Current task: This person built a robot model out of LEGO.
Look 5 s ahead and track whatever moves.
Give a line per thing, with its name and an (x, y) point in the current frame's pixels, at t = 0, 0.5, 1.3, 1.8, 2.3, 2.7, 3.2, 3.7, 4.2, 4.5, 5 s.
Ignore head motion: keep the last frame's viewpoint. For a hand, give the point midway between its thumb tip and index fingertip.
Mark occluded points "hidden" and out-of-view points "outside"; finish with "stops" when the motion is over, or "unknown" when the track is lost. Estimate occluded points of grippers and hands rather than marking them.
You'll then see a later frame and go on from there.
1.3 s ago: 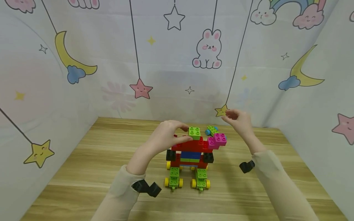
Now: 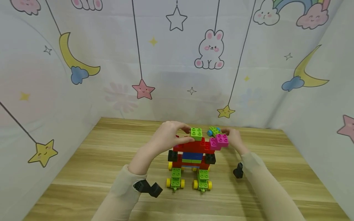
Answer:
green LEGO car base with blue wheels: (217, 133) (217, 133) (216, 132) (218, 130) (223, 117) (220, 112) (206, 115) (198, 124) (197, 127) (197, 127) hidden
right hand: (217, 133) (216, 134) (217, 134) (217, 132) (223, 118) (219, 113) (207, 116) (198, 124) (196, 126) (196, 127) unknown

